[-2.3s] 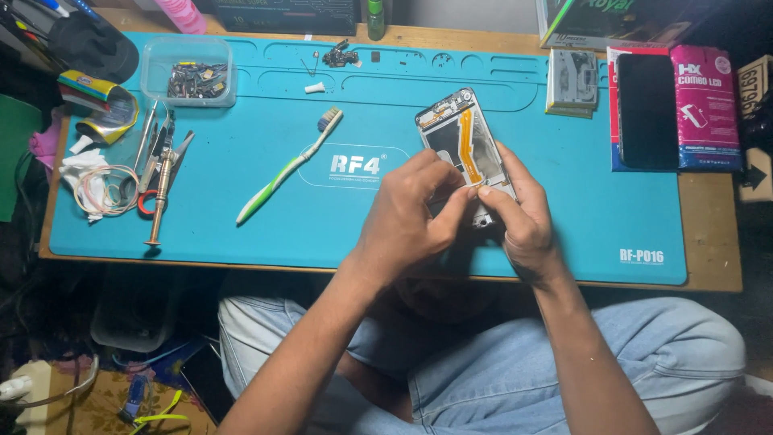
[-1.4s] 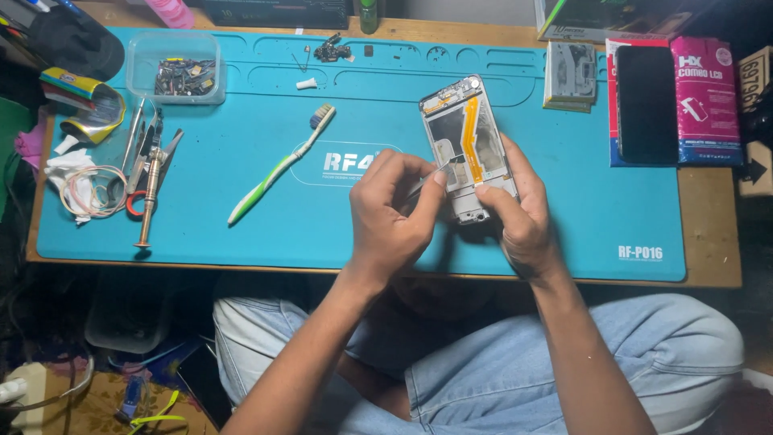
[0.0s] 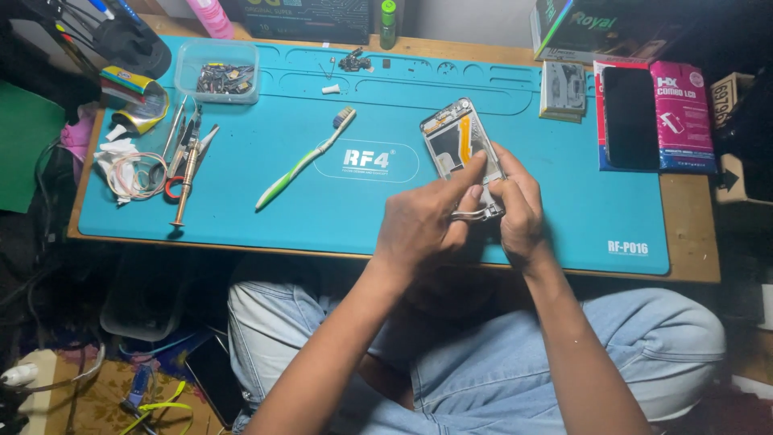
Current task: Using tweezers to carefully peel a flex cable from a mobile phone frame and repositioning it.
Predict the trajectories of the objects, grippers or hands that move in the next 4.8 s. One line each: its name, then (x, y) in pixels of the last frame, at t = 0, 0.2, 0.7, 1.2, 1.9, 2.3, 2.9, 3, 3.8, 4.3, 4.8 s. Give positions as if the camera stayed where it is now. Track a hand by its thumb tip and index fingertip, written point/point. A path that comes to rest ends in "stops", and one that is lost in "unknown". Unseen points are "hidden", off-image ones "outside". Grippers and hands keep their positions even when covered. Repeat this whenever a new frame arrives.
phone frame with orange flex cable: (465, 155) (465, 156) (463, 157) (464, 165) (475, 158) (498, 157) (485, 162) (487, 163) (487, 164) (501, 158) (497, 161)
curved metal tweezers: (471, 214) (471, 216) (453, 201) (456, 198) (449, 197) (438, 164) (449, 172) (450, 172) (449, 170) (450, 162) (438, 174)
left hand: (471, 189)/(484, 158) (470, 191)/(486, 158) (466, 179)/(483, 153) (462, 175)/(470, 132) (452, 168)/(456, 137) (451, 165)/(445, 160) (461, 179)/(452, 178) (462, 180)/(453, 179) (457, 178)/(455, 176) (449, 164)/(455, 167) (447, 172)/(439, 181)
right hand: (490, 189)/(476, 145) (490, 190)/(475, 147) (494, 191)/(478, 149) (488, 192)/(470, 149) (503, 182)/(491, 136) (504, 173)/(511, 132) (486, 176)/(499, 143) (491, 177)/(500, 141) (489, 176)/(494, 140) (496, 172)/(513, 121) (480, 173)/(486, 140)

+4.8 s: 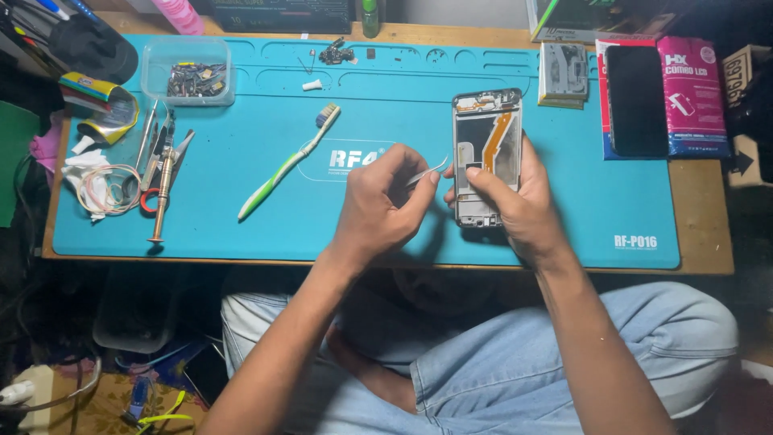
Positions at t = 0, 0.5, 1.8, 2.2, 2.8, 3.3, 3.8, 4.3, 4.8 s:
phone frame with orange flex cable: (488, 157) (480, 164) (479, 167) stops
right hand: (470, 171)/(476, 134) (451, 189)/(468, 133) (446, 190)/(465, 139) (447, 192)/(466, 141) (446, 193)/(464, 147) (449, 193)/(467, 146) (450, 191)/(466, 145) (448, 190)/(467, 147) (443, 189)/(462, 146)

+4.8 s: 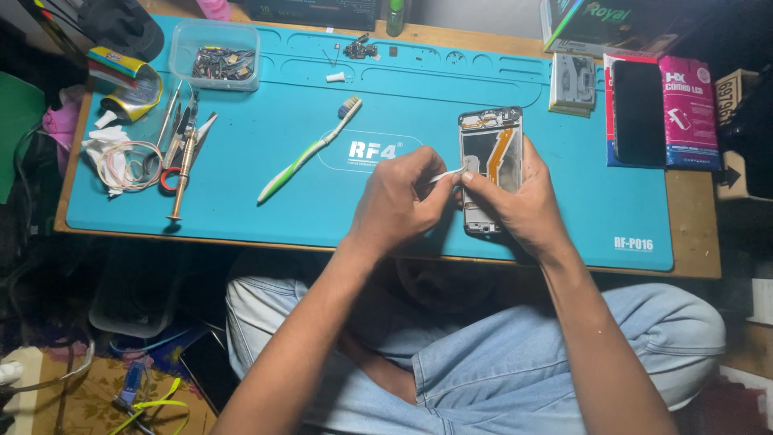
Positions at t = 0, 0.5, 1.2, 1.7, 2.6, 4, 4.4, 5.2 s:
phone frame with orange flex cable: (493, 169) (492, 170) (490, 169) (493, 163) (526, 147) (491, 165) stops
left hand: (452, 178)/(437, 185) (453, 176)/(437, 183) (453, 171)/(436, 180) (453, 167)/(447, 167) (476, 270)/(459, 277) (459, 178)/(446, 181) stops
right hand: (458, 184)/(477, 144) (457, 183)/(474, 147) (455, 179)/(471, 150) (533, 141)/(488, 126) (569, 134)/(508, 122) (517, 143)/(495, 110) (513, 144)/(495, 115) (509, 149)/(487, 117)

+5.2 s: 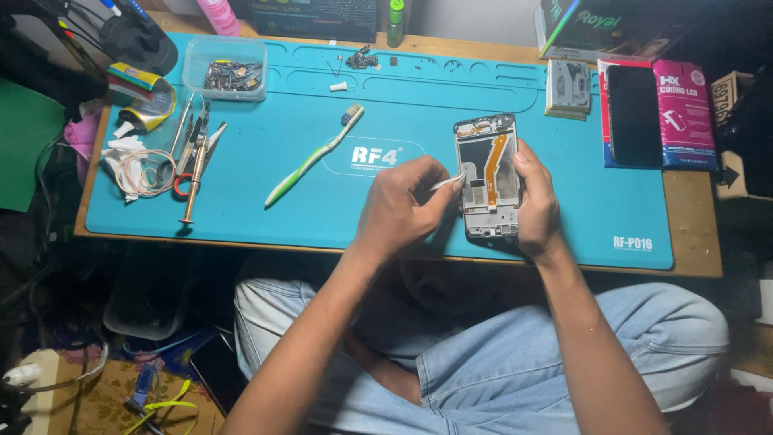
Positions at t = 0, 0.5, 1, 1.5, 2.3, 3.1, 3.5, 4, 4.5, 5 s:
phone frame with orange flex cable: (490, 176) (489, 176) (491, 174) (487, 176) (487, 176) (509, 154) (486, 151) (466, 177) (466, 144) (465, 137)
curved metal tweezers: (446, 182) (448, 189) (447, 185) (447, 183) (449, 184) (447, 196) (400, 144) (385, 136) (441, 161) (454, 182)
left hand: (455, 185)/(443, 188) (454, 190)/(443, 194) (454, 188)/(443, 191) (453, 188)/(442, 191) (452, 186)/(441, 189) (469, 200)/(445, 191) (418, 157)/(421, 159) (398, 147)/(398, 137) (436, 165)/(432, 164) (453, 188)/(446, 183)
right hand: (507, 155)/(487, 125) (509, 155)/(486, 124) (510, 154)/(488, 122) (504, 155)/(480, 127) (506, 154)/(482, 127) (534, 155)/(534, 114) (608, 147)/(503, 142) (499, 159)/(457, 156) (491, 163)/(485, 119) (469, 194)/(489, 115)

